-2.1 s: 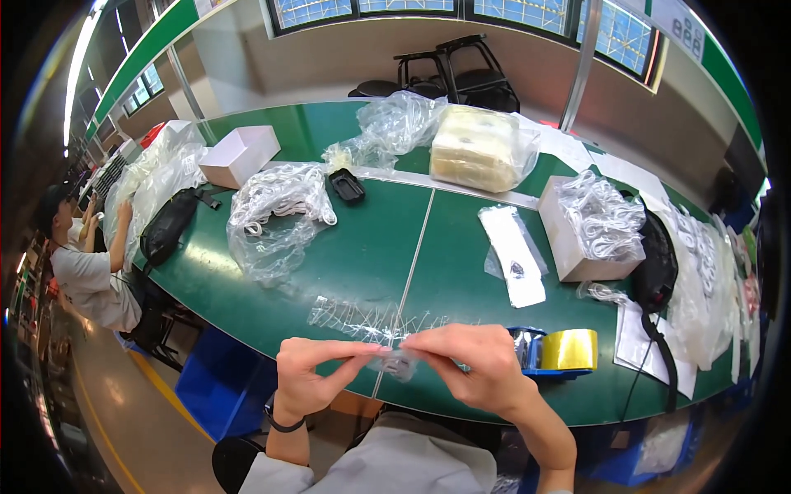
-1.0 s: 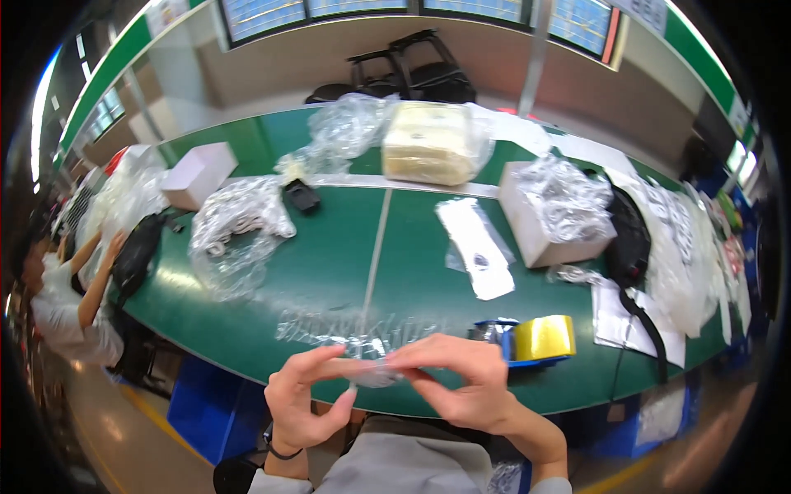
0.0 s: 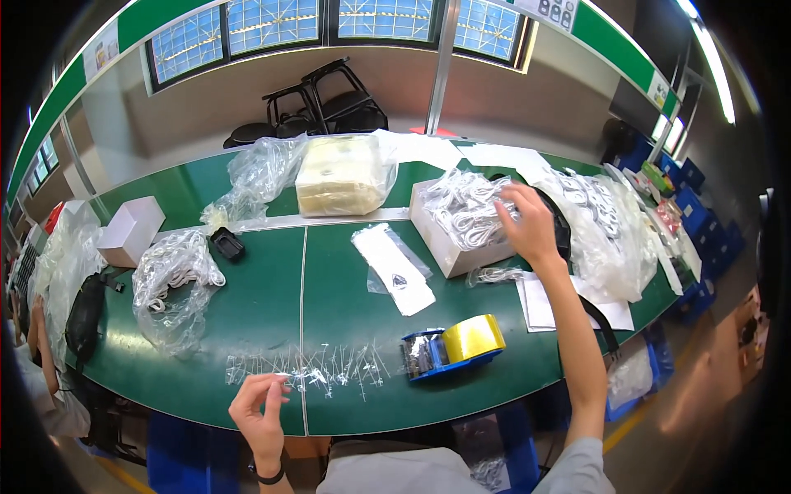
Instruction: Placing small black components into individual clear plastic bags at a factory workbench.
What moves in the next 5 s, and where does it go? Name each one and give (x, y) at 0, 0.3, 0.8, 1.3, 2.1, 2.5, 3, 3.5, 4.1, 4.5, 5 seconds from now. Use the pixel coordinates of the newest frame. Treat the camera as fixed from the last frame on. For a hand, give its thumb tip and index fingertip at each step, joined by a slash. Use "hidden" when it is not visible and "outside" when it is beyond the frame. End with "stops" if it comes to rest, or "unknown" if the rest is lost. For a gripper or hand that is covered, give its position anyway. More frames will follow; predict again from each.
small clear bag with coiled white cable: (494, 275) (493, 274) (376, 314) (325, 370) (324, 378) (318, 382) (306, 406) (332, 413) (292, 434) (297, 438) (305, 437)
left hand: (275, 383)/(282, 379) (254, 394)/(263, 394) (321, 367)/(322, 345) (304, 348)/(321, 342) (313, 360)/(317, 352) (315, 372)/(312, 362) (320, 388)/(315, 375) (308, 408)/(311, 409) (267, 426)/(271, 423) (271, 428)/(275, 427) (281, 425)/(283, 421)
right hand: (499, 211)/(504, 201) (503, 283)/(503, 267) (405, 335)/(405, 305) (334, 362)/(336, 328) (332, 354)/(322, 343) (337, 366)/(319, 352) (336, 379)/(319, 362) (359, 354)/(350, 350) (388, 341)/(388, 337) (391, 405)/(393, 369) (399, 409)/(403, 370)

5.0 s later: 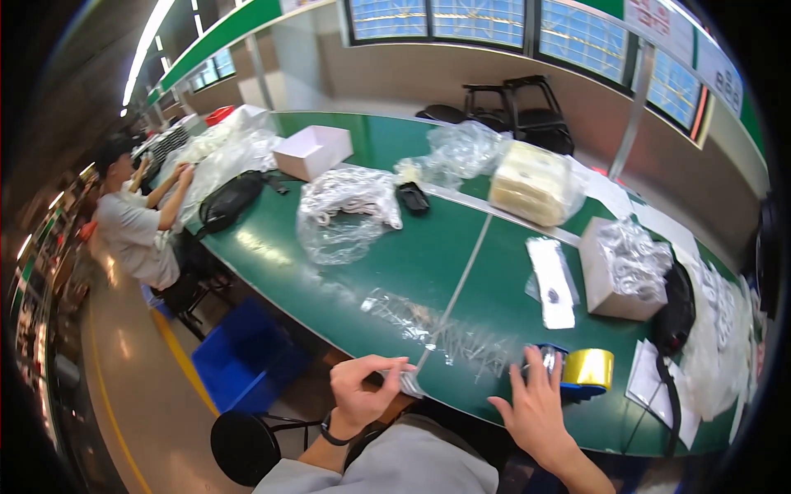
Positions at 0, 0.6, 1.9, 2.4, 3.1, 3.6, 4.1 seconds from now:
small clear bag with coiled white cable: (409, 383) (445, 371) (448, 360) (441, 361) (434, 361) (444, 355) (447, 350)
left hand: (395, 363)/(400, 360) (416, 353)/(421, 344) (418, 367)/(415, 322) (420, 352)/(427, 342) (414, 344)/(420, 337) (418, 343)/(429, 333) (419, 336)/(429, 323)
right hand: (492, 403)/(516, 370) (438, 381)/(442, 367) (450, 356)/(460, 351) (451, 356)/(460, 350) (455, 339)/(451, 336) (466, 345)/(463, 338) (475, 341)/(470, 332)

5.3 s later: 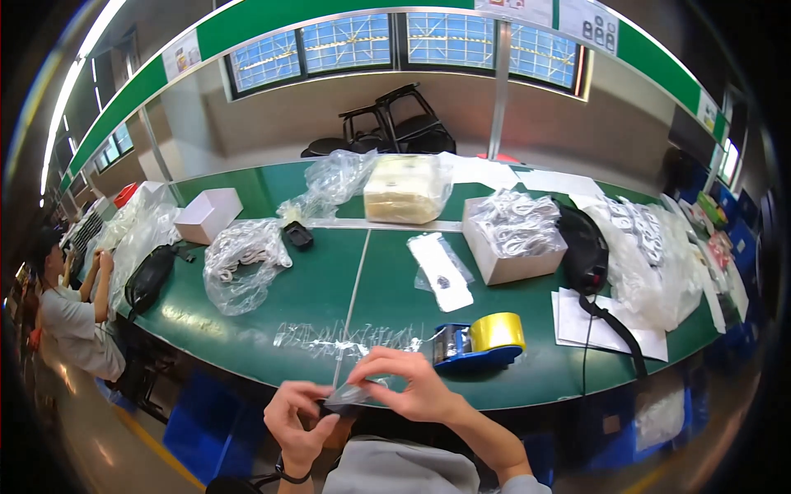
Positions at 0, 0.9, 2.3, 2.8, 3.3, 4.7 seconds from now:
small clear bag with coiled white cable: (352, 395) (465, 290) hidden hidden hidden hidden
left hand: (334, 403)/(322, 406) (321, 356)/(333, 345) (300, 356)/(315, 362) (309, 385)/(322, 384) (306, 379)/(322, 379) (320, 366)/(331, 370)
right hand: (366, 388)/(354, 379) (478, 273)/(470, 264) (557, 257)/(550, 264) (565, 281)/(551, 261) (568, 254)/(552, 259) (575, 261)/(558, 259)

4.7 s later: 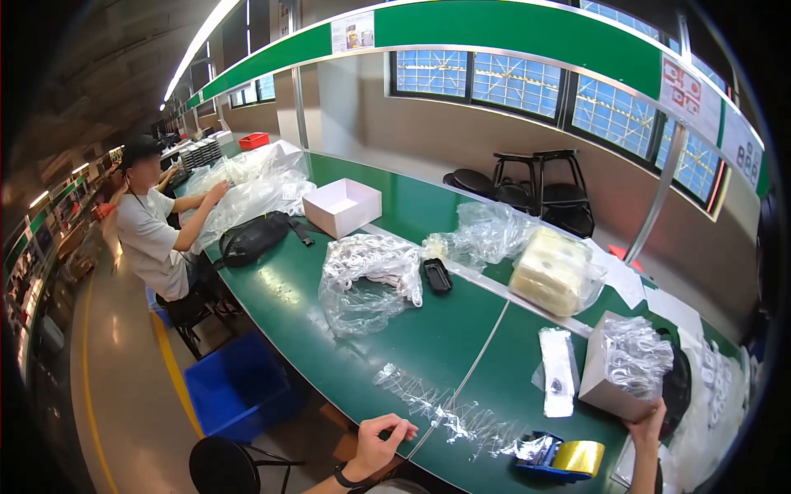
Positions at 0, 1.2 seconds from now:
white cardboard box full of bagged cables: (625, 367) (676, 371)
right hand: (655, 399)/(642, 391) (691, 425)/(677, 412)

